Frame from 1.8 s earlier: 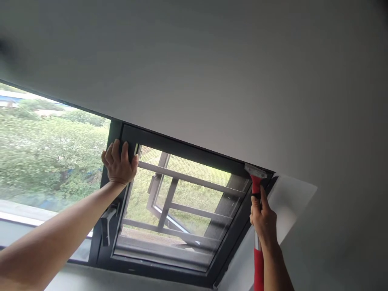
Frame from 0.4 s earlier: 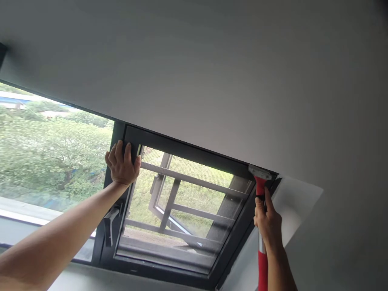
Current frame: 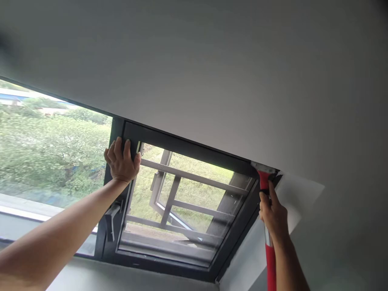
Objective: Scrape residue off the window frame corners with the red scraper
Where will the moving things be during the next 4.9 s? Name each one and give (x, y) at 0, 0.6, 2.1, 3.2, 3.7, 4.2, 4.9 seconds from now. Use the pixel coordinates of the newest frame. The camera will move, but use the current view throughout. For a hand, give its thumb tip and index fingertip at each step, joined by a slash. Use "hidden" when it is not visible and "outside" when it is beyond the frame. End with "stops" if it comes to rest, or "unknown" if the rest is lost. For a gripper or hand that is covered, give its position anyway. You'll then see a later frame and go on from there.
red-handled scraper: (268, 234) (272, 237) (257, 232) (257, 226) (254, 225) (263, 228) (261, 229)
right hand: (263, 193)/(269, 184) (266, 199)/(276, 193) (269, 195)/(273, 186) (271, 188)/(274, 180) (269, 187)/(275, 180) (274, 186)/(277, 178) (272, 184)/(273, 176)

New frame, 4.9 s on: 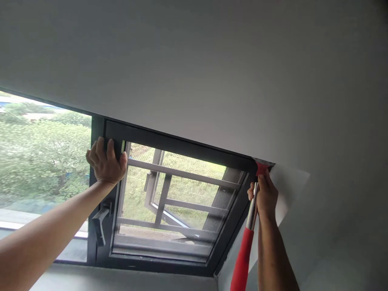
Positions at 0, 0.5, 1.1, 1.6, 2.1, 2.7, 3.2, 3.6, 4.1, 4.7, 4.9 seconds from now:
red-handled scraper: (250, 221) (251, 221) (245, 222) (238, 218) (244, 224) (243, 223) (247, 227) (248, 227) (248, 227) (251, 228) (251, 230)
right hand: (259, 175)/(262, 168) (260, 176)/(262, 169) (254, 174)/(258, 167) (247, 172)/(254, 166) (248, 171)/(256, 165) (248, 170)/(256, 165) (249, 171)/(255, 166) stops

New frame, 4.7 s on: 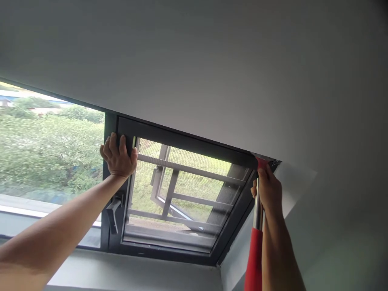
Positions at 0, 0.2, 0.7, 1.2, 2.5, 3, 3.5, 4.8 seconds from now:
red-handled scraper: (258, 222) (257, 224) (266, 225) (266, 227) (252, 217) (259, 220) (260, 221) (258, 216)
right hand: (260, 170)/(264, 165) (258, 170)/(264, 165) (267, 173)/(269, 168) (266, 177)/(267, 170) (263, 174)/(263, 168) (268, 173)/(267, 167) (269, 172)/(267, 167) (269, 177)/(267, 171)

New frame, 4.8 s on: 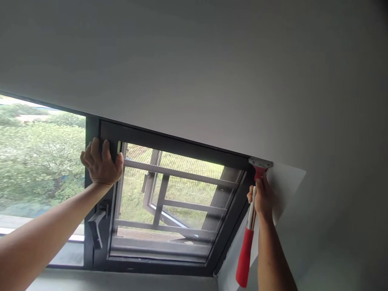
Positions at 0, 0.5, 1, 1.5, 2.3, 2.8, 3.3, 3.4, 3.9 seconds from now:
red-handled scraper: (251, 220) (252, 220) (250, 231) (254, 220) (228, 275) outside (236, 225) (238, 218) (240, 217)
right hand: (260, 178)/(258, 172) (260, 179)/(258, 173) (257, 183)/(257, 176) (260, 178)/(259, 171) (229, 280)/(229, 253) (244, 242)/(251, 228) (247, 185)/(252, 181) stops

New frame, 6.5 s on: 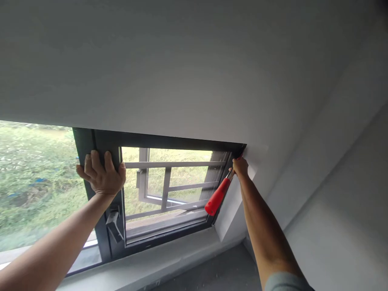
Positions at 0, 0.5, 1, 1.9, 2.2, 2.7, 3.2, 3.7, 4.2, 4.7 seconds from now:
red-handled scraper: (226, 181) (222, 177) (219, 181) (214, 188) (215, 187) (218, 192) (223, 192) (227, 187) (218, 198) (216, 201)

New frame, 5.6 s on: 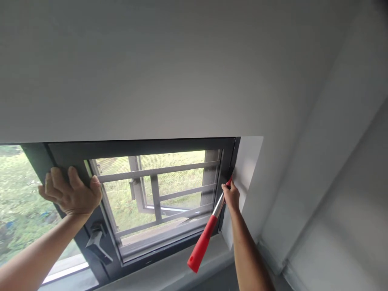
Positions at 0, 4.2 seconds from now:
red-handled scraper: (214, 217) (213, 238)
right hand: (222, 185)/(223, 183) (219, 210)/(223, 204)

